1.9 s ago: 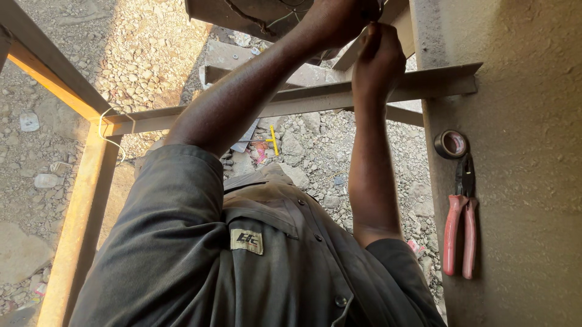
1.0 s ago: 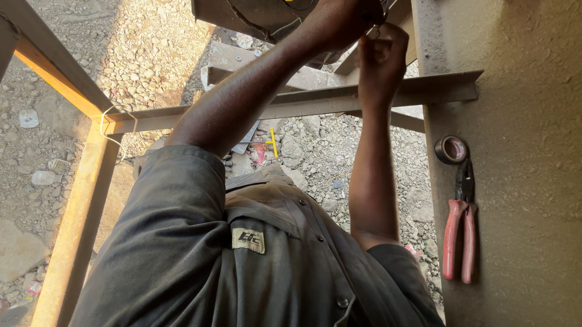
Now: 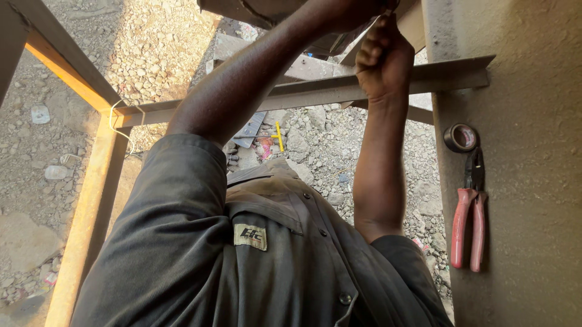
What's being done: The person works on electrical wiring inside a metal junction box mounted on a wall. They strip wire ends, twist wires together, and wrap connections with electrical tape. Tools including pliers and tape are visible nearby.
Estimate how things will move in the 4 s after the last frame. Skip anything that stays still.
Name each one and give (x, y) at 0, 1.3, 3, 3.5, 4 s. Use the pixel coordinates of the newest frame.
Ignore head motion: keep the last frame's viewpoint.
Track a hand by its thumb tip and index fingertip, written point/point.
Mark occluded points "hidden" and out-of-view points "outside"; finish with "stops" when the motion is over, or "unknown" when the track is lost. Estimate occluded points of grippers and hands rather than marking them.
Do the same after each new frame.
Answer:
right hand: (392, 16)/(376, 24) outside (357, 3)/outside (331, 25)/(336, 24) (338, 37)/(341, 31)

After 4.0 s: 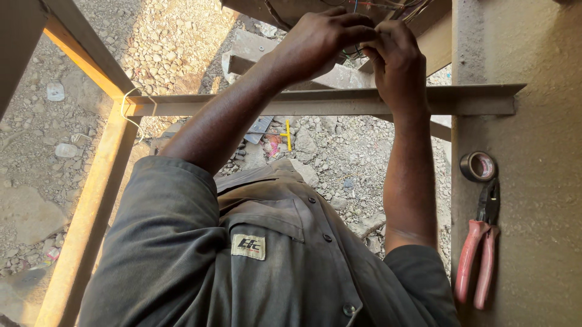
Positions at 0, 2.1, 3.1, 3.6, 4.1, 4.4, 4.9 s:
yellow wire: hidden (386, 4) (366, 4) (357, 5) (371, 13) (376, 15) (384, 18)
left hand: (351, 37)/(373, 32) (374, 5)/outside (382, 12)/(383, 3) unknown
right hand: (364, 48)/(368, 42) (397, 15)/(400, 5) (393, 15)/(392, 13) (388, 19)/(387, 21) (402, 28)/(401, 25) (395, 37)/(395, 35) (394, 46)/(393, 46)

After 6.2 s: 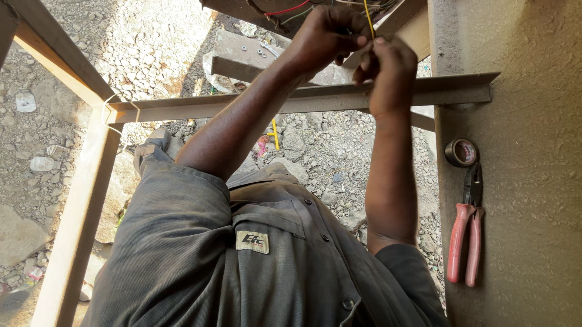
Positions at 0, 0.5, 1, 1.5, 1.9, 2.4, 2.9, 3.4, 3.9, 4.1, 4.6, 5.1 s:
yellow wire: (369, 18) (368, 19) (362, 17) (364, 15) (369, 17) (376, 22) (376, 20) (370, 24) (345, 13) (335, 9) (340, 18) (337, 16)
left hand: (366, 40)/(366, 41) (364, 38)/(361, 42) (359, 32)/(358, 36) (361, 32)/(359, 35) (363, 32)/(361, 36) (367, 35)/(367, 37) (365, 33)/(369, 31) (358, 32)/(363, 29) outside (342, 28)/(333, 4) (341, 40)/(337, 28) (341, 43)/(337, 35)
right hand: (383, 40)/(372, 49) (371, 42)/(374, 41) (365, 45)/(372, 32) (358, 45)/(366, 47) (380, 39)/(369, 43) (375, 44)/(367, 51) (376, 43)/(378, 42) (384, 41)/(376, 39) (376, 31)/(375, 25) (388, 13)/(381, 20) (389, 12)/(385, 15) (380, 3)/outside

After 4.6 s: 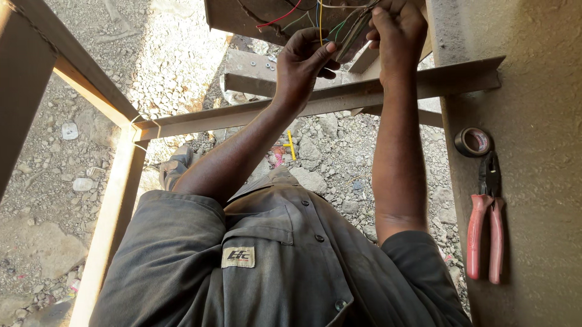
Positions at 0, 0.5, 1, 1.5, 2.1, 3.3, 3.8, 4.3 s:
red wire: (283, 16) (283, 16) (283, 16) (273, 7) (300, 1) hidden hidden hidden
left hand: (331, 45)/(326, 34) (331, 48)/(327, 41) (310, 52)/(311, 44) (259, 9)/(257, 11) (292, 26)/(293, 23) unknown
right hand: (378, 11)/(374, 15) (367, 4)/outside (342, 29)/(358, 23) (395, 29)/(391, 23) (386, 36)/(389, 33) (375, 45)/(375, 37) (367, 49)/(372, 40) (369, 49)/(374, 39)

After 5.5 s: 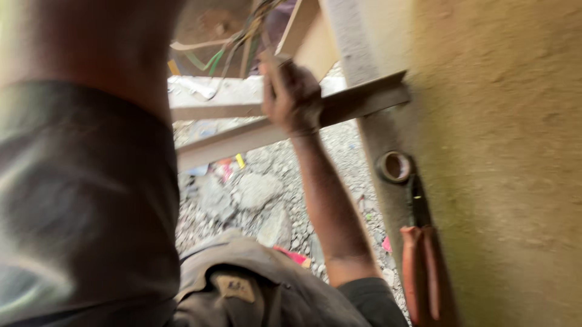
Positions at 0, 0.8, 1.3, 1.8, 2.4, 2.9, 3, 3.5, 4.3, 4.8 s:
yellow wire: (173, 66) (173, 66) (173, 66) (185, 62) (197, 63) (199, 64) (199, 64) (199, 67) (195, 65) (196, 63)
grey-brown cable: (266, 38) (258, 27) (256, 31) (243, 36) stops
right hand: (265, 67)/(266, 55) (273, 50)/(271, 42) (265, 47)/(262, 36) (260, 53)/(258, 44) (264, 65)/(261, 60) (268, 71)/(262, 64) (267, 71)/(263, 65) (267, 77)/(260, 72) stops

